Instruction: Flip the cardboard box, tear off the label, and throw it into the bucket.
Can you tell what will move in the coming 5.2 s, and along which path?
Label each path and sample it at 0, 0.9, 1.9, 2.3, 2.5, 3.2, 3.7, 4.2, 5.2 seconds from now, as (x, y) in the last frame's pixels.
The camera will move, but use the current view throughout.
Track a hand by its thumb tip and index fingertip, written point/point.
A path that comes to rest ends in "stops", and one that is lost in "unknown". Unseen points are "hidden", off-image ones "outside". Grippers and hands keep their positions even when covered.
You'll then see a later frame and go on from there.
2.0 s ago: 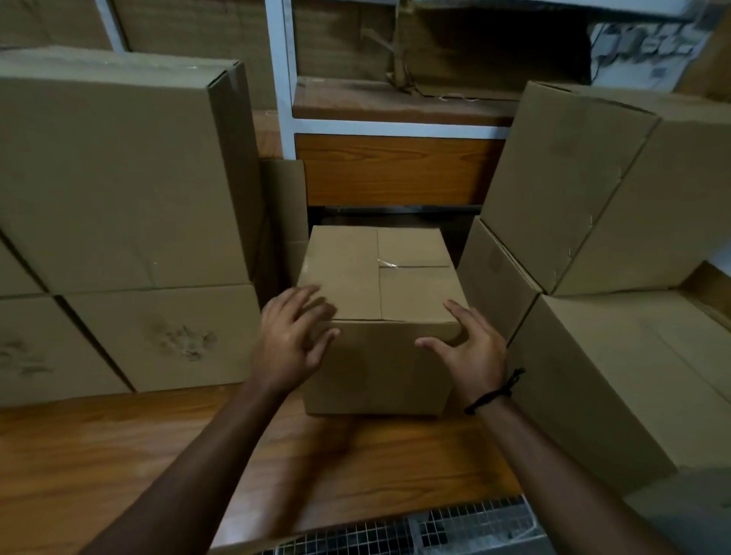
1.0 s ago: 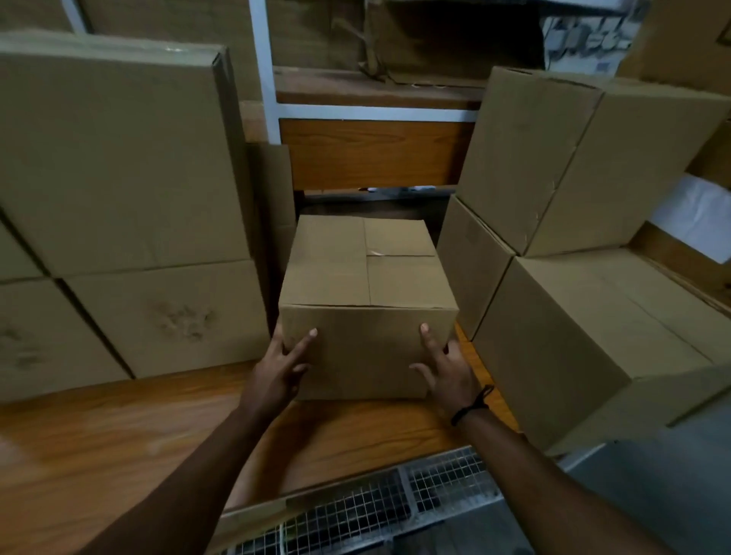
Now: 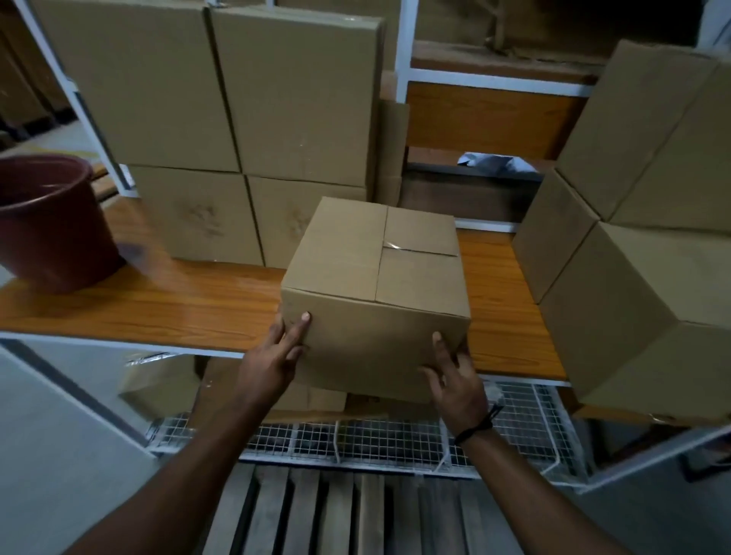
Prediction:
brown cardboard box: (376, 298) (268, 287) (247, 254) (258, 274) (260, 274) (245, 275) (236, 275) (247, 278) (226, 257)
left hand: (307, 351)/(311, 308) (204, 373)/(214, 326) (184, 254)/(181, 217) (205, 234)/(210, 212) (196, 229)/(210, 218) (178, 304)/(175, 263) (180, 305)/(179, 259) (199, 294)/(203, 258) (194, 263)/(180, 200)
right hand: (416, 381)/(436, 319) (306, 376)/(306, 329) (299, 252)/(324, 214) (302, 237)/(324, 217) (310, 229)/(329, 220) (299, 314)/(292, 269) (283, 321)/(329, 263) (296, 307)/(314, 269) (276, 306)/(313, 249)

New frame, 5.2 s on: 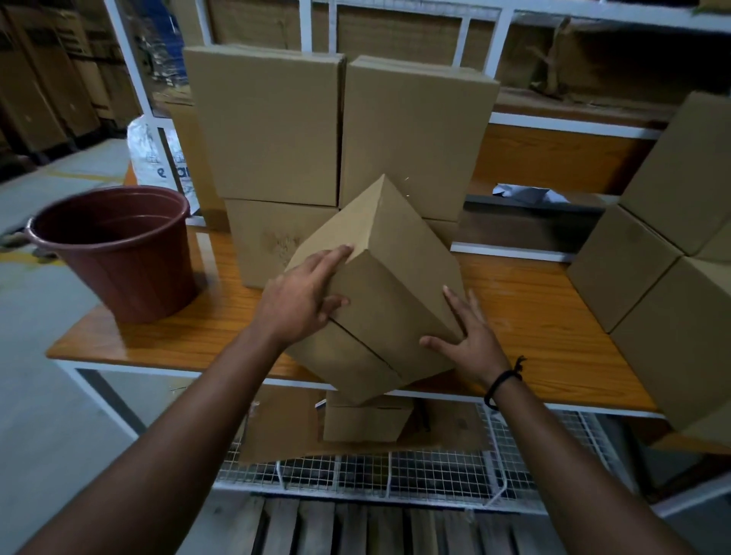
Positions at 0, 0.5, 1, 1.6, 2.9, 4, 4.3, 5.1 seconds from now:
brown cardboard box: (375, 292) (394, 313) (393, 315) (400, 303) (370, 290) (382, 312) (381, 310) (363, 286)
left hand: (345, 297)/(347, 239) (337, 343)/(302, 284) (340, 312)/(324, 262) (354, 295)/(342, 263) (369, 284)/(362, 228) (346, 324)/(336, 270) (352, 316)/(344, 274) (322, 298)/(314, 251)
right hand: (420, 339)/(448, 284) (431, 336)/(445, 283) (433, 328)/(445, 289) (436, 263)/(456, 234) (407, 274)/(413, 249) (426, 337)/(434, 289) (423, 334)/(433, 291) (425, 300)/(430, 283)

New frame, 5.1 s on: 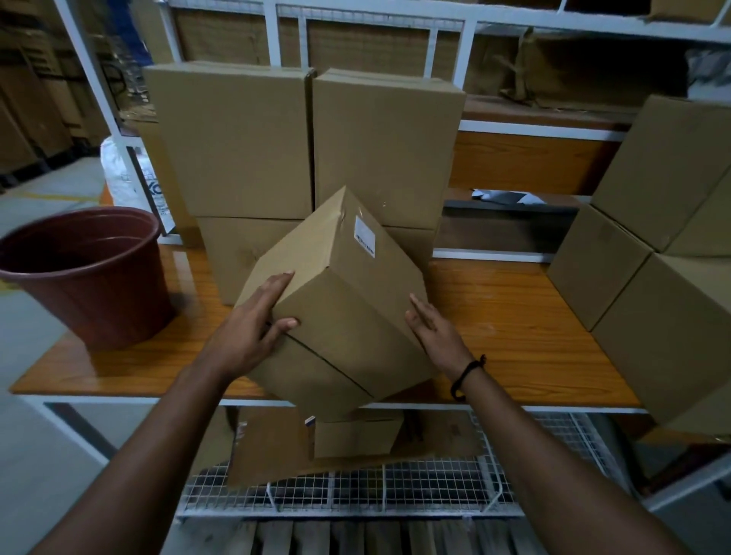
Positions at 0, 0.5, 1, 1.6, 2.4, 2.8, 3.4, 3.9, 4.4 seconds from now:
brown cardboard box: (339, 302) (364, 321) (361, 326) (360, 329) stops
white barcode label with blue back: (364, 236) (364, 236) (364, 236) (364, 236) (364, 236) (314, 260) (310, 258) (302, 256) (297, 251)
left hand: (297, 317)/(287, 268) (305, 340)/(284, 292) (296, 328)/(293, 302) (314, 288)/(295, 261) (316, 290)/(297, 262) stops
right hand: (402, 313)/(409, 294) (400, 301)/(413, 281) (385, 309)/(396, 283) (355, 259)/(336, 260) (359, 249)/(341, 257) (355, 249)/(337, 256) (347, 253)/(342, 255) (332, 250)/(331, 248) (308, 259)/(320, 251)

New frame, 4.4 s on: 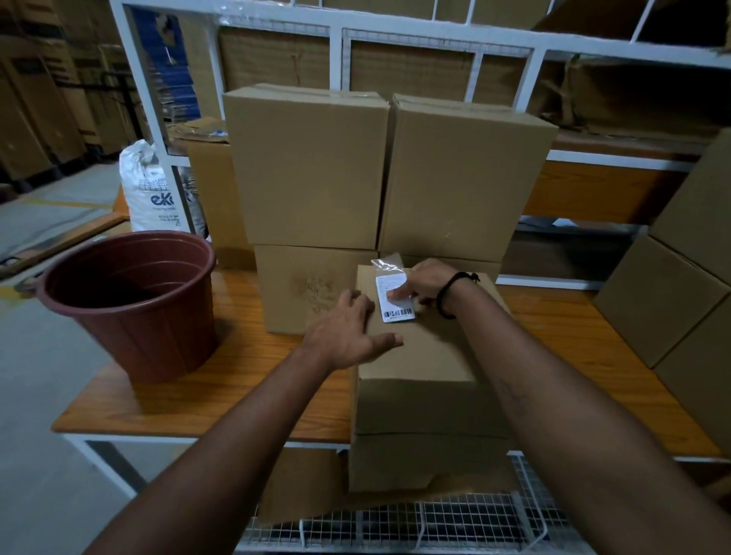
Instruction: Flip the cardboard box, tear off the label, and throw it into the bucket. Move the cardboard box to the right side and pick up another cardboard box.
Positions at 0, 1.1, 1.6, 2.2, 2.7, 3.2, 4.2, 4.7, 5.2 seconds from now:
white barcode label with blue back: (395, 296) (398, 285) (347, 253) (186, 254) (160, 288) hidden hidden hidden hidden
left hand: (403, 335)/(371, 305) (392, 279)/(381, 266) (322, 256)/(322, 245) (156, 293)/(155, 293) (142, 296)/(154, 296) (209, 297)/(219, 277) (392, 358)/(395, 323) (396, 365)/(387, 322) (368, 431)/(384, 386)
right hand: (388, 298)/(404, 290) (419, 279)/(421, 264) (350, 256)/(349, 251) (188, 255)/(194, 248) (171, 265)/(156, 273) (275, 267)/(272, 255) (443, 331)/(446, 300) (499, 395)/(496, 353) (480, 452)/(503, 392)

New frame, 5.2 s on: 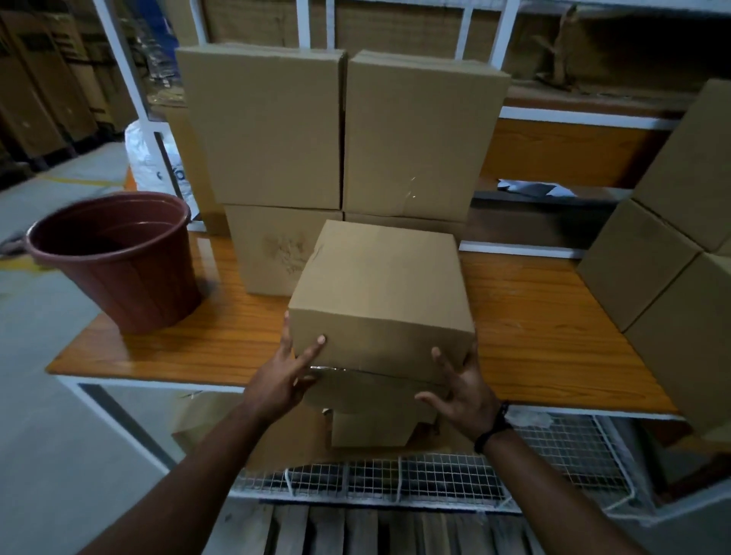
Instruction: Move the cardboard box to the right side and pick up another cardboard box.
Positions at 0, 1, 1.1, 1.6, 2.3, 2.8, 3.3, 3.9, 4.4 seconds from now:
brown cardboard box: (382, 326) (379, 329) (381, 326) (377, 329) (494, 358) (571, 345) (638, 317) outside outside
left hand: (317, 375)/(326, 331) (324, 280)/(329, 251) (324, 274)/(329, 251) (318, 276)/(319, 249) (456, 306)/(445, 264) (536, 290)/(519, 255) (604, 221)/(601, 195) outside outside
right hand: (414, 394)/(433, 336) (428, 290)/(434, 256) (426, 282)/(429, 257) (431, 276)/(440, 252) (545, 337)/(561, 302) (643, 316)/(648, 290) outside outside outside

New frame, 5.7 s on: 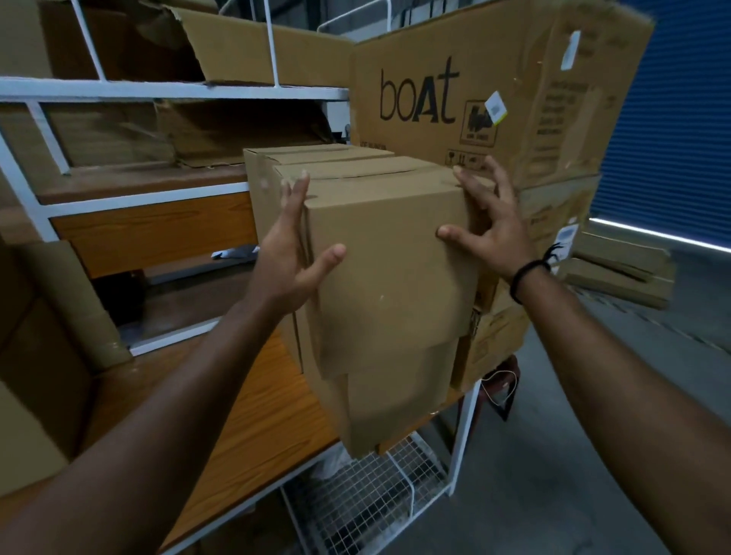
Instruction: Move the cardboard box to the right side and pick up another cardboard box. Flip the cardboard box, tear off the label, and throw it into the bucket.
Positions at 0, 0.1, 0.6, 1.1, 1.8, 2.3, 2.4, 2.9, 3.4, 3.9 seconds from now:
brown cardboard box: (383, 263) (381, 260) (386, 259) (388, 253) (323, 260) stops
left hand: (342, 238)/(301, 171) (347, 242)/(300, 173) (362, 323)/(347, 262) (376, 326)/(368, 276) (235, 363)/(206, 315) outside outside outside outside outside
right hand: (437, 229)/(453, 173) (440, 226)/(457, 173) (422, 302)/(452, 236) (423, 303)/(446, 250) (286, 368)/(297, 331) outside outside outside outside outside/(26, 227)

